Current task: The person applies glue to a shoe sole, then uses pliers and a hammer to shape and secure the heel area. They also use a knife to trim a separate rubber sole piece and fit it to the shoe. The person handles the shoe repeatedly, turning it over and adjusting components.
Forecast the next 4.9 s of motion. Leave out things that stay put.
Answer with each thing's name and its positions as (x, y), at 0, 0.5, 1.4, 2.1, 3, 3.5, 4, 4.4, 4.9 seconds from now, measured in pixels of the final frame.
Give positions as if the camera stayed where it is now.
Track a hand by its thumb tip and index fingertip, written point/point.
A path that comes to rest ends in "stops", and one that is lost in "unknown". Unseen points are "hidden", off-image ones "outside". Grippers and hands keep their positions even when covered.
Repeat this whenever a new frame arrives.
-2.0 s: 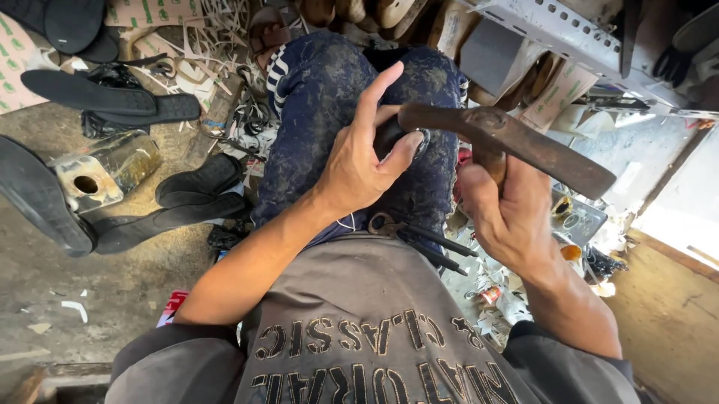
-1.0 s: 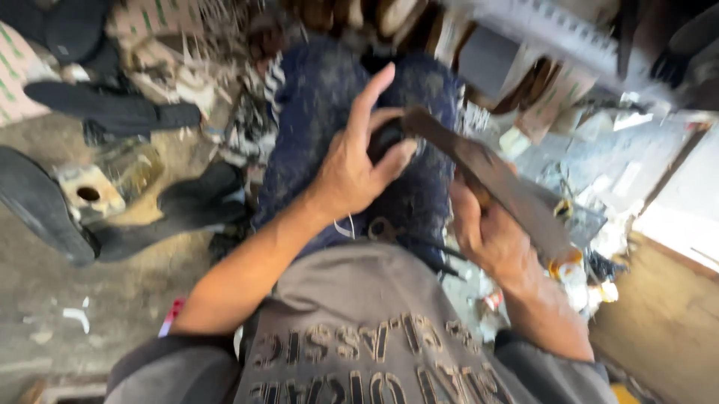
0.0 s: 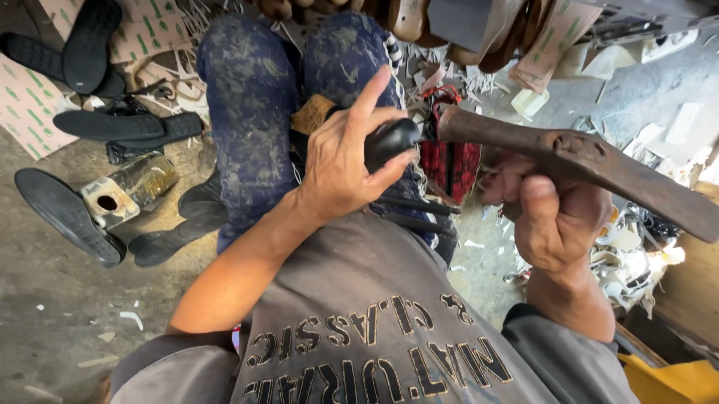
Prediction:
cobbler's hammer with wooden handle: (567, 159) (523, 152) (488, 104) (434, 100) (481, 110) (435, 121) (484, 129) (482, 170) (553, 169)
black leather shoe on wooden last: (365, 137) (364, 135) (350, 124) (324, 132) (319, 130) (324, 128) (321, 204) (343, 188) (367, 151)
left hand: (416, 152)/(382, 80) (410, 144)/(384, 77) (379, 129)/(345, 51) (346, 113)/(336, 53) (308, 82)/(330, 49) (321, 95)/(336, 63) (363, 229)/(365, 187) (384, 214)/(380, 168) (407, 164)/(399, 130)
right hand: (522, 177)/(528, 152) (480, 161)/(480, 137) (463, 116)/(474, 168) (392, 109)/(400, 121) (423, 122)/(417, 141) (407, 122)/(408, 129) (459, 136)/(461, 137) (468, 172)/(466, 166) (523, 182)/(506, 165)

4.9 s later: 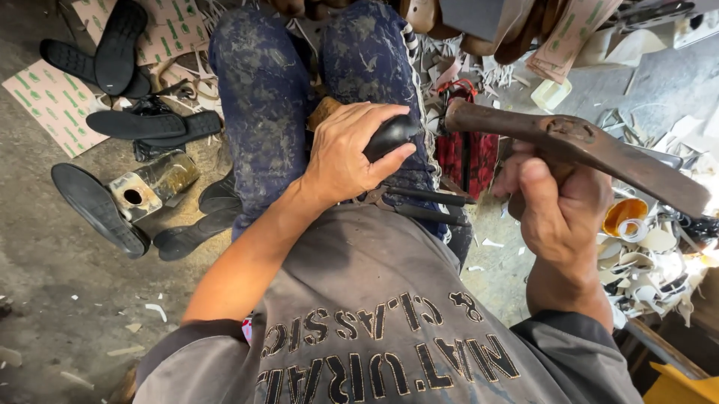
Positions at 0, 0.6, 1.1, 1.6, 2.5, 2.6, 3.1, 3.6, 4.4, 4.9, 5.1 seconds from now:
cobbler's hammer with wooden handle: (564, 144) (480, 133) (483, 127) (491, 121) (514, 105) (470, 118) (482, 106) (512, 80) (412, 217) (463, 179) (473, 162)
black leather shoe on wooden last: (373, 132) (370, 122) (370, 122) (374, 119) (373, 116) (369, 119) (368, 119) (353, 152) (335, 168) (332, 161) (330, 160)
left hand: (413, 146)/(405, 111) (410, 137)/(403, 103) (409, 137)/(402, 100) (416, 131)/(408, 100) (422, 125)/(410, 97) (421, 125)/(409, 98) (414, 129)/(405, 100) (387, 182)/(389, 136) (370, 191)/(376, 147) (367, 181)/(364, 143) (363, 178)/(357, 141)
right hand: (531, 159)/(515, 143) (460, 153)/(466, 139) (458, 133)/(467, 172) (475, 133)/(475, 112) (471, 126)/(466, 111) (464, 125)/(460, 112) (470, 109)/(458, 97) (484, 98)/(484, 134) (413, 225)/(416, 216) (435, 181)/(433, 168) (437, 175)/(440, 153)

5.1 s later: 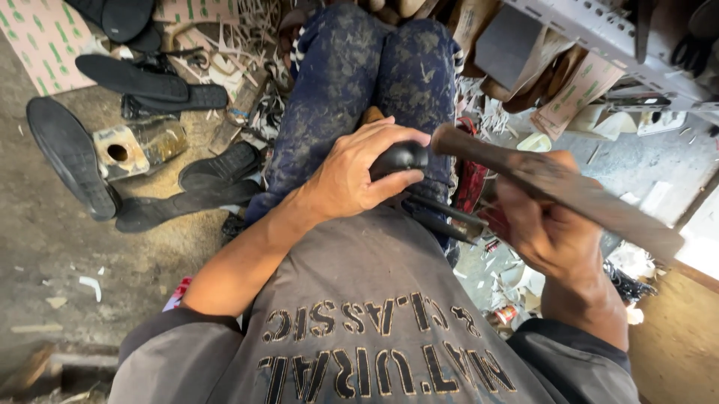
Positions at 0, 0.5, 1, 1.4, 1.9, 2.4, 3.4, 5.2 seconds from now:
cobbler's hammer with wooden handle: (537, 180) (513, 161) (481, 151) (476, 141) (420, 154) (393, 163) (421, 178) hidden
black leather shoe on wooden last: (393, 153) (383, 149) (369, 148) (345, 147) (338, 148) (337, 148) (330, 149) (420, 186)
left hand: (422, 175)/(424, 140) (402, 169)/(406, 135) (392, 168)/(398, 131) (352, 167)/(362, 130) (347, 167)/(356, 136) (352, 165)/(356, 134) (329, 163)/(340, 129) (451, 238)/(457, 189)
right hand: (501, 185)/(503, 167) (489, 172)/(484, 162) (467, 165)/(472, 163) (451, 150)/(439, 151) (410, 175)/(411, 162) (399, 173)/(398, 160) (401, 193)/(402, 178) unknown

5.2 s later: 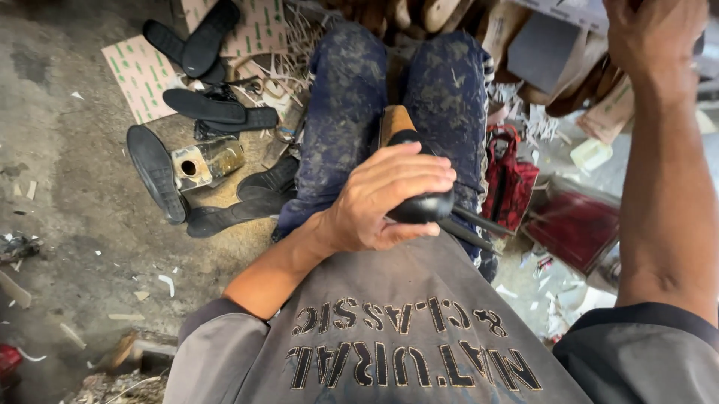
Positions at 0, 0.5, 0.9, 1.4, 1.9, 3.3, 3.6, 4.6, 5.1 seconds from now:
black leather shoe on wooden last: (411, 180) (379, 247) (383, 173) (344, 121) (326, 127) (479, 176) (343, 98) (377, 140) (405, 121)
black rubber sole: (210, 37) (210, 37) (210, 37) hidden hidden (212, 34) (175, 33) (338, 175) (321, 188)
left hand: (440, 229)/(447, 183) (423, 266)/(442, 201) (291, 122)/(313, 69) (272, 244)/(279, 246) (285, 184)/(291, 183) (200, 56)/(203, 59) (153, 57)/(153, 57) (264, 152)/(293, 108) (261, 144)/(317, 98)

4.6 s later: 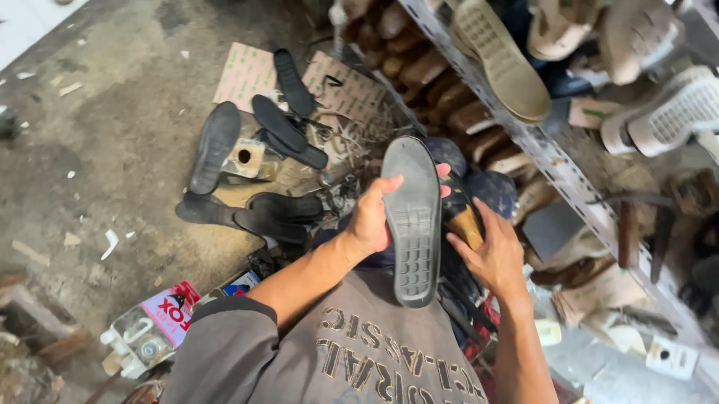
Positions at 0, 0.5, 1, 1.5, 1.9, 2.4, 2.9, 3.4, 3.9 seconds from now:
black leather shoe on wooden last: (458, 211) (500, 209) stops
black rubber sole: (412, 221) (379, 223) (395, 216) (421, 228) (463, 270) (467, 280) (471, 288) (464, 264) (415, 205)
broad-bladed cobbler's knife: (661, 241) (661, 241) (669, 217) (693, 232) (524, 269) (512, 263) (521, 274) (547, 274) (572, 256)
left hand: (400, 173)/(430, 158) (402, 167)/(437, 162) (431, 155)/(465, 157) (453, 161)/(485, 161) (488, 205)/(527, 202) (482, 222)/(526, 218) (489, 228)/(533, 232) (481, 192)/(529, 195) (427, 147)/(474, 154)
right hand: (449, 237)/(477, 199) (620, 223)/(638, 218) (663, 228)/(677, 224) (679, 247)/(690, 244) (527, 287)/(525, 275) (515, 279)/(520, 280) (530, 294)/(536, 287) (554, 290)/(551, 281) (561, 277)/(576, 245)

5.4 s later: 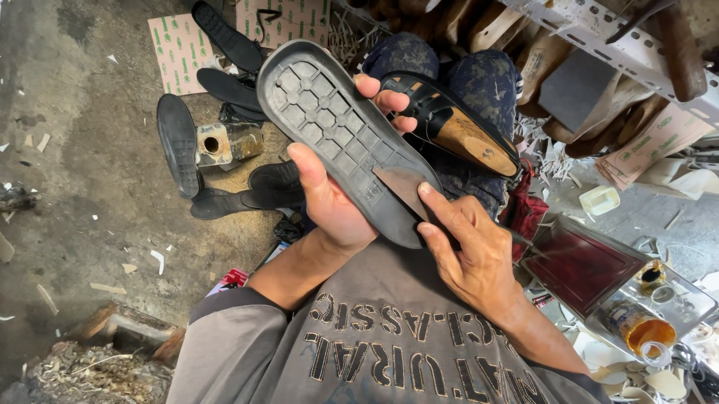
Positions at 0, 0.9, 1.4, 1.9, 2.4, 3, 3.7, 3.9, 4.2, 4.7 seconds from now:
black rubber sole: (351, 146) (359, 141) (383, 156) (397, 174) (407, 191) (415, 202) (399, 191) (383, 217) (382, 232) (381, 243)
broad-bladed cobbler's knife: (418, 198) (439, 192) (439, 203) (505, 156) (446, 146) (462, 148) (498, 156) (491, 181) (488, 177) (482, 187)
left hand: (293, 151)/(361, 87) (305, 123)/(382, 84) (333, 121)/(415, 103) (358, 131)/(419, 83) (373, 137)/(411, 84) (389, 155)/(425, 171) (399, 123)/(434, 111) (415, 134)/(451, 116) (421, 152)/(453, 136) (425, 161)/(457, 157)
right hand: (426, 225)/(428, 190) (445, 219)/(448, 186) (447, 221)/(456, 201) (497, 190)/(515, 139) (458, 179)/(462, 145) (471, 183)/(473, 152) (520, 182)/(520, 167) (510, 198)/(522, 184) (503, 188)/(519, 191) (503, 205)/(516, 196)

